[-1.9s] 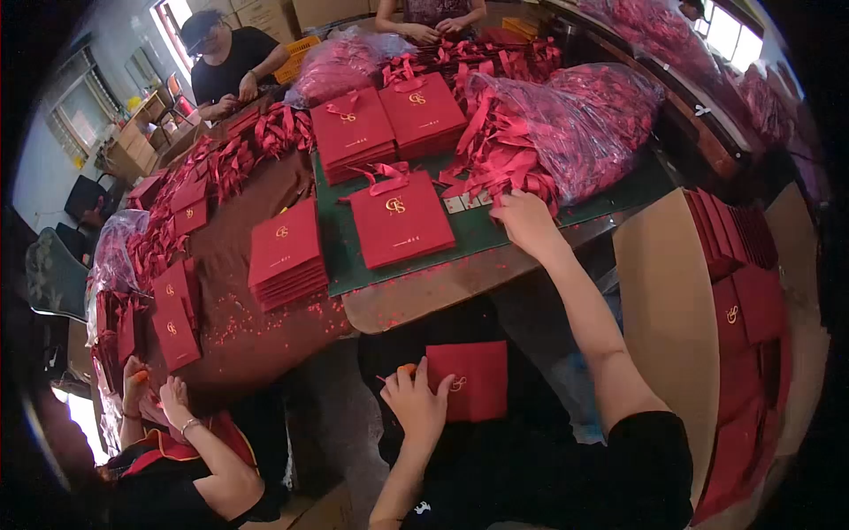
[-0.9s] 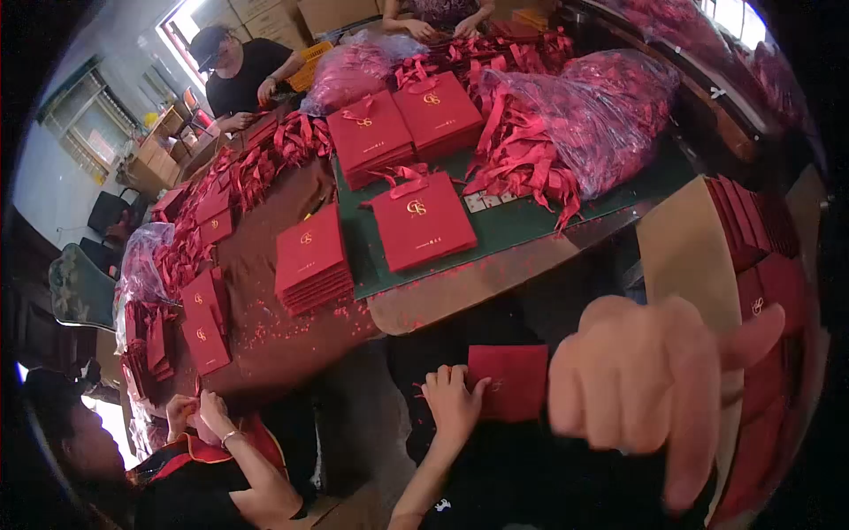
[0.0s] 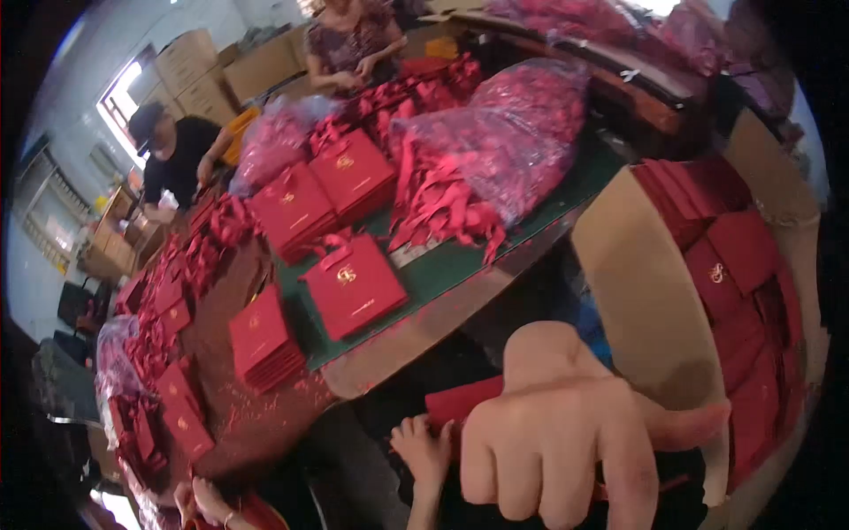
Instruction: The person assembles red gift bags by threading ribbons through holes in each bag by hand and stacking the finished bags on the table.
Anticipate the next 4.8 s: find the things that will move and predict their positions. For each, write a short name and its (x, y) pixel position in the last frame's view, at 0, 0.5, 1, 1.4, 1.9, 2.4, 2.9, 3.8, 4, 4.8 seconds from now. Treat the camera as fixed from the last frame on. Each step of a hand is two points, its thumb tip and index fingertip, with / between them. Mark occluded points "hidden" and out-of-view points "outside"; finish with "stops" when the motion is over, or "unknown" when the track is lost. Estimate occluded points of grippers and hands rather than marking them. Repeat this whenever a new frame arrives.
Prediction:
red gift bag with gold logo: (462, 403) (472, 405) (474, 409) (465, 408) (449, 411) (439, 413) (397, 375) (394, 362) stops
red satin ribbon: (670, 484) (667, 500) (664, 514) (611, 493) (522, 444) (427, 378) (445, 338) (375, 361) stops
left hand: (452, 422)/(430, 417) (536, 403)/(519, 388) (626, 413)/(626, 396) (566, 409)/(560, 393) (476, 410)/(465, 400) (414, 417)/(404, 414) (369, 389)/(359, 380) (370, 375)/(353, 362) stops
right hand: outside outside outside outside outside (459, 361)/(417, 341) (420, 301)/(415, 295) (371, 365)/(367, 358) (368, 368)/(366, 362) (363, 363)/(369, 356)

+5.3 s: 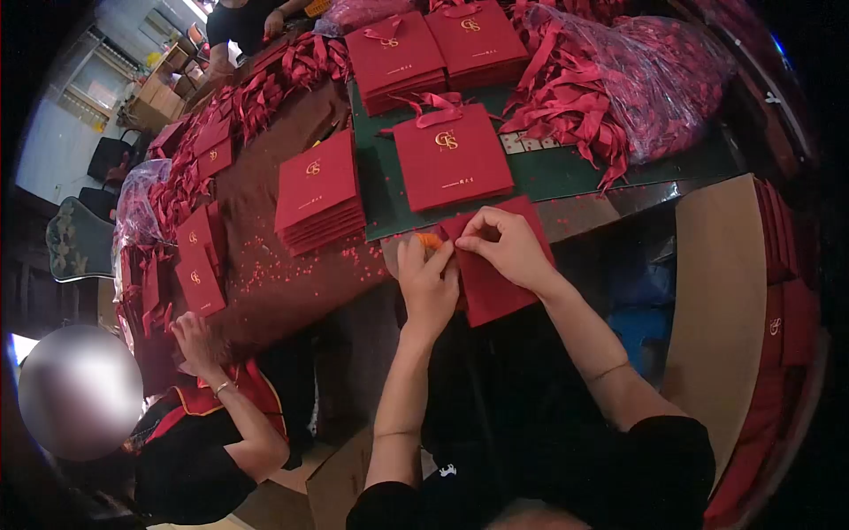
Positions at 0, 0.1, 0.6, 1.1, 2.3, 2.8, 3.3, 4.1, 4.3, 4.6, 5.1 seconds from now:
red satin ribbon: (454, 252) (456, 258) (441, 271) (422, 251) (473, 257) (497, 257) (464, 242) (463, 248) (464, 247) (461, 247) (458, 252)
left hand: (449, 258)/(451, 240) (447, 258)/(451, 244) (389, 270)/(394, 262) (473, 293)/(462, 253) (473, 290)/(452, 251) (472, 278)/(451, 240) (456, 303)/(455, 288) (462, 303)/(461, 292) (463, 301)/(464, 289) stops
right hand: (460, 243)/(469, 240) (462, 243)/(471, 240) (471, 259)/(479, 249) (467, 254)/(475, 246) (517, 282)/(515, 263) (568, 323)/(558, 324) (477, 267)/(471, 258) (478, 288)/(483, 276) stops

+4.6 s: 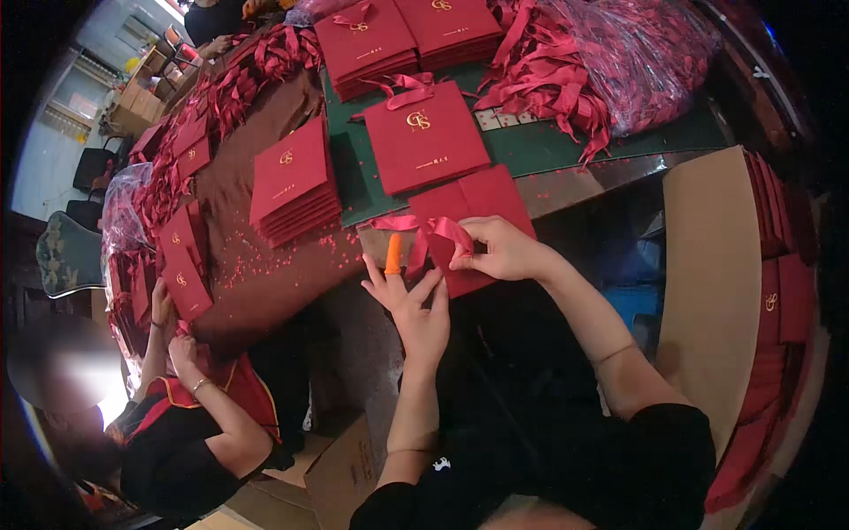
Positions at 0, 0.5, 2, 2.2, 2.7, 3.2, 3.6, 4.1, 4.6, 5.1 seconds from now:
red gift bag with gold logo: (472, 232) (473, 231) (476, 227) (473, 227) (470, 228) (465, 228) (482, 238) (419, 129) stops
red satin ribbon: (436, 228) (433, 233) (426, 241) (427, 241) (423, 241) (404, 252) (428, 256) (398, 91) stops
left hand: (440, 280)/(443, 272) (444, 281)/(444, 266) (382, 261)/(385, 254) (374, 263)/(379, 255) (359, 272)/(363, 265) (350, 293)/(350, 282) (352, 300)/(348, 287) (396, 227)/(368, 195) (397, 188)/(374, 159) (358, 185)/(338, 158)
right hand: (454, 268)/(460, 257) (453, 272)/(458, 260) (490, 188)/(475, 238) (491, 189)/(475, 236) (488, 184)/(473, 232) (457, 302)/(449, 251) (527, 244)/(518, 214) (456, 102)/(462, 86) (452, 100)/(454, 90) (604, 371)/(540, 408)

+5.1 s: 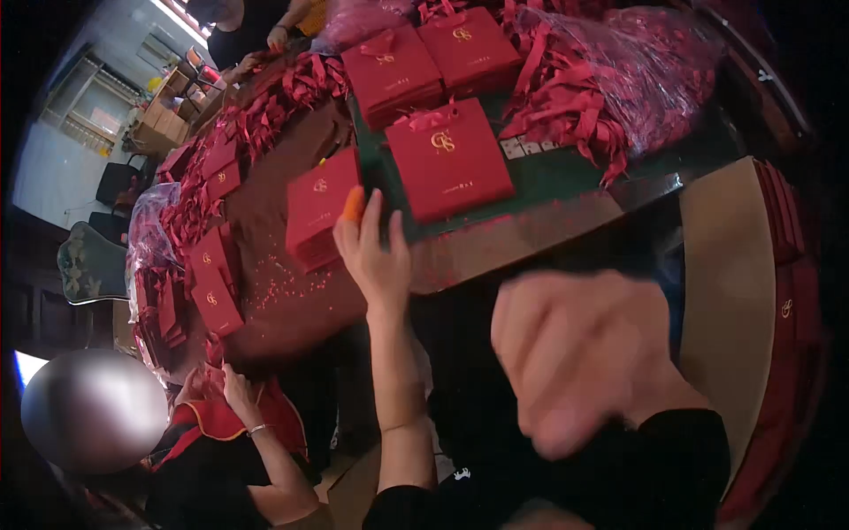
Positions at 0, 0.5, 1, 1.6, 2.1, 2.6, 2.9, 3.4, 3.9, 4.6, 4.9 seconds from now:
red gift bag with gold logo: (322, 196) (333, 195) (386, 250) (401, 285) (435, 283) (472, 274) (474, 263) (477, 269) (488, 273) (473, 289) (473, 287)
red satin ribbon: hidden hidden hidden hidden hidden hidden (509, 116) (545, 52) (658, 325) (464, 254) (467, 262)
left hand: (393, 215)/(375, 189) (344, 237)/(334, 213) (385, 301)/(372, 300) (413, 331)/(412, 314) (462, 324)/(462, 308) (508, 314)/(508, 295) (493, 290)/(481, 265) (475, 276)/(430, 240) (460, 281)/(438, 275) (429, 280)/(419, 268) (433, 277)/(424, 261)
right hand: (618, 373)/(570, 400) (651, 514)/outside (646, 501)/(611, 523) unknown

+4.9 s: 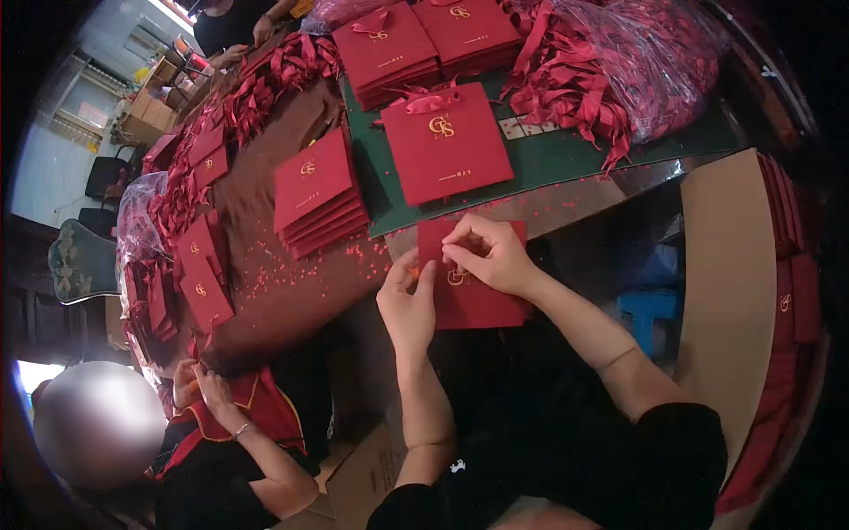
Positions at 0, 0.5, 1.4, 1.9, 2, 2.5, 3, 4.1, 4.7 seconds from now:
red satin ribbon: (467, 246) (462, 260) (455, 253) (454, 253) (451, 259) (481, 254) (505, 364) (503, 357) (504, 347)
right hand: (448, 251)/(445, 241) (444, 265)/(451, 256) (442, 258)/(449, 259) (443, 258)/(449, 254) (442, 259)/(452, 255) (455, 254)/(458, 252) (605, 435)/(541, 469) (681, 463)/(599, 512) (569, 500)/(603, 488)

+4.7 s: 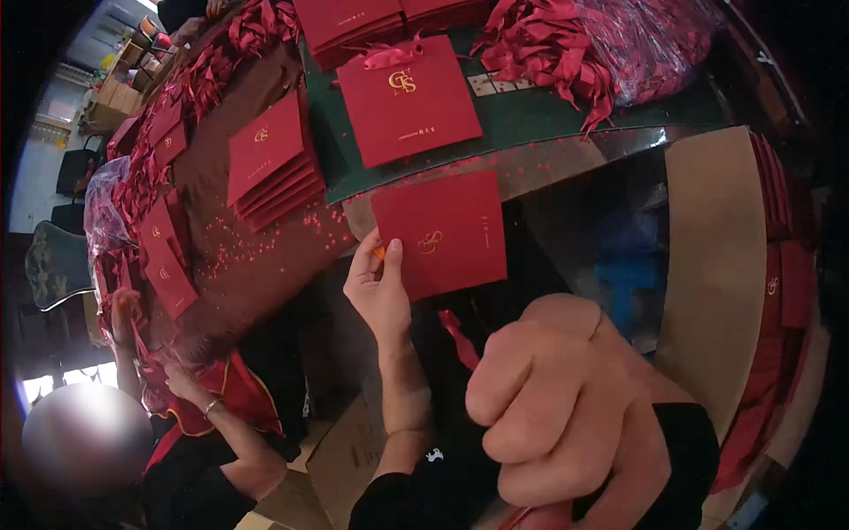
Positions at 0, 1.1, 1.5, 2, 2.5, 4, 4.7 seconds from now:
red gift bag with gold logo: (439, 236) (436, 226) (438, 227) (437, 226) (440, 223) (424, 222) (436, 220)
red satin ribbon: (462, 342) (422, 213) (402, 232) (411, 225) (450, 251) (389, 235) (416, 209)
left hand: (394, 242)/(380, 225) (395, 238)/(376, 221) (396, 238)/(379, 221) (398, 240)/(382, 221) (385, 232)/(373, 209) (415, 254)/(386, 214) (390, 269)/(373, 247)
right hand: (544, 529)/(584, 527) (406, 218)/(401, 205) (404, 230)/(405, 224) (399, 227)/(408, 223) (396, 219)/(406, 211) (427, 254)/(435, 241) (427, 220)/(415, 230)

